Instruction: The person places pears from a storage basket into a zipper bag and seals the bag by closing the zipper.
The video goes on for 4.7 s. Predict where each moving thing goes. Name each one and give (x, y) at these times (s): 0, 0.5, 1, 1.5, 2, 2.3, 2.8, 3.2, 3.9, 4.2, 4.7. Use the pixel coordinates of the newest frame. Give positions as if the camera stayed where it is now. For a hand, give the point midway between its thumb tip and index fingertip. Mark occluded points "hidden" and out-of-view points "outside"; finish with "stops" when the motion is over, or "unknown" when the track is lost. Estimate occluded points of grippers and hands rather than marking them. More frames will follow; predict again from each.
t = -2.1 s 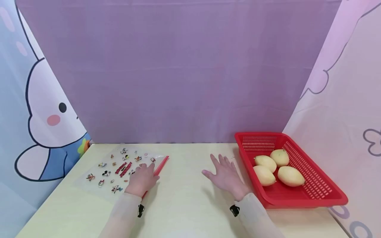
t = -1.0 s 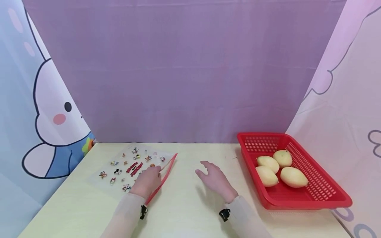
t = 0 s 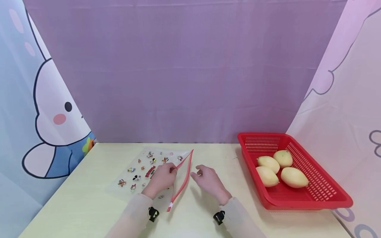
clear cartoon-print zipper bag with red seal: (151, 175) (158, 175) (164, 175) (173, 174) (179, 169) (182, 169) (187, 173) (189, 174) stops
left hand: (176, 171) (182, 169) (187, 164) (180, 151) (168, 144) (164, 143) (173, 150) (177, 152) (180, 151) stops
right hand: (192, 171) (189, 172) (194, 168) (198, 165) (206, 157) (214, 154) (222, 151) stops

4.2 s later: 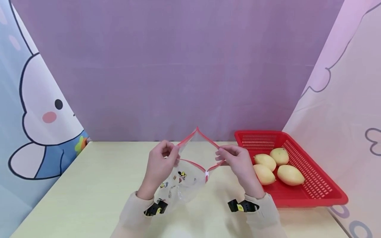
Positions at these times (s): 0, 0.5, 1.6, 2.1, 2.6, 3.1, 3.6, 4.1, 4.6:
pale yellow pear: (264, 175) (264, 175) (264, 175) (264, 175) (264, 175) (264, 175) (264, 175) (265, 176) (271, 184)
right hand: (217, 150) (217, 152) (240, 153) (248, 154) (256, 158) (256, 165) (254, 171) (257, 176) (258, 184)

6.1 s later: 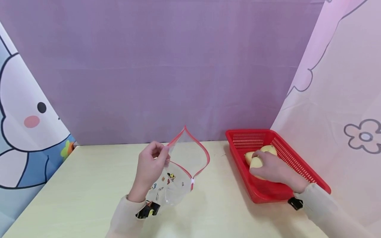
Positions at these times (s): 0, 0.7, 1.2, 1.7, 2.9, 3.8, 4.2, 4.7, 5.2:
pale yellow pear: (258, 168) (248, 157) (237, 150) (223, 147) (205, 151) (200, 153) (168, 187) stops
right hand: (250, 168) (239, 157) (228, 148) (214, 146) (196, 148) (189, 149) (195, 149) (194, 150) (202, 149)

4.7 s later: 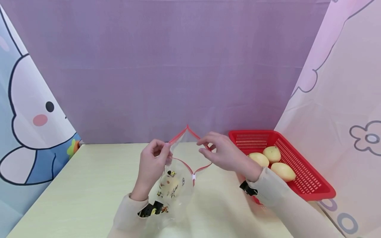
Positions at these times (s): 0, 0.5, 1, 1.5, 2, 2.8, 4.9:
right hand: (197, 150) (205, 149) (218, 143) (230, 138) (236, 137) (244, 142) (245, 157)

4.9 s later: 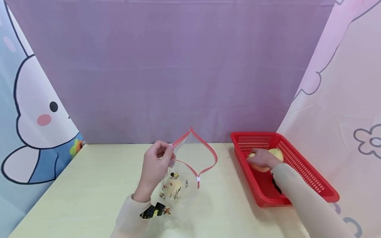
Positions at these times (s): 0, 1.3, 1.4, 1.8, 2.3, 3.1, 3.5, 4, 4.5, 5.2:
pale yellow pear: (260, 163) (253, 149) (252, 148) (248, 145) (242, 141) (228, 141) (219, 144) (212, 150) (208, 152) (176, 202)
right hand: (247, 158) (243, 146) (242, 146) (239, 142) (234, 137) (221, 135) (212, 139) (203, 144) (197, 149) (194, 149)

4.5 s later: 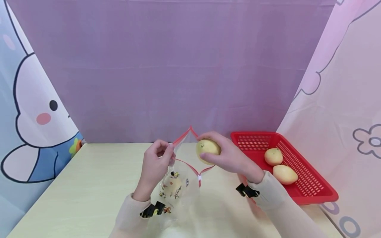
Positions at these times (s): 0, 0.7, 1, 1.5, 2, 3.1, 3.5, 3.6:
pale yellow pear: (208, 151) (177, 201) (171, 199) (173, 199) stops
right hand: (198, 148) (195, 149) (195, 150) (201, 157) (214, 153) (231, 143) (238, 142) unknown

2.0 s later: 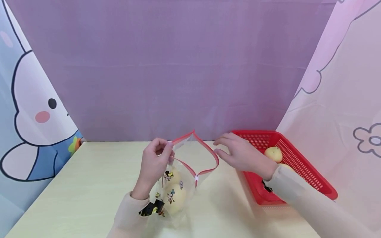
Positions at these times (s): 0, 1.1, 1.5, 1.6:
right hand: (214, 151) (231, 142) (238, 141) unknown

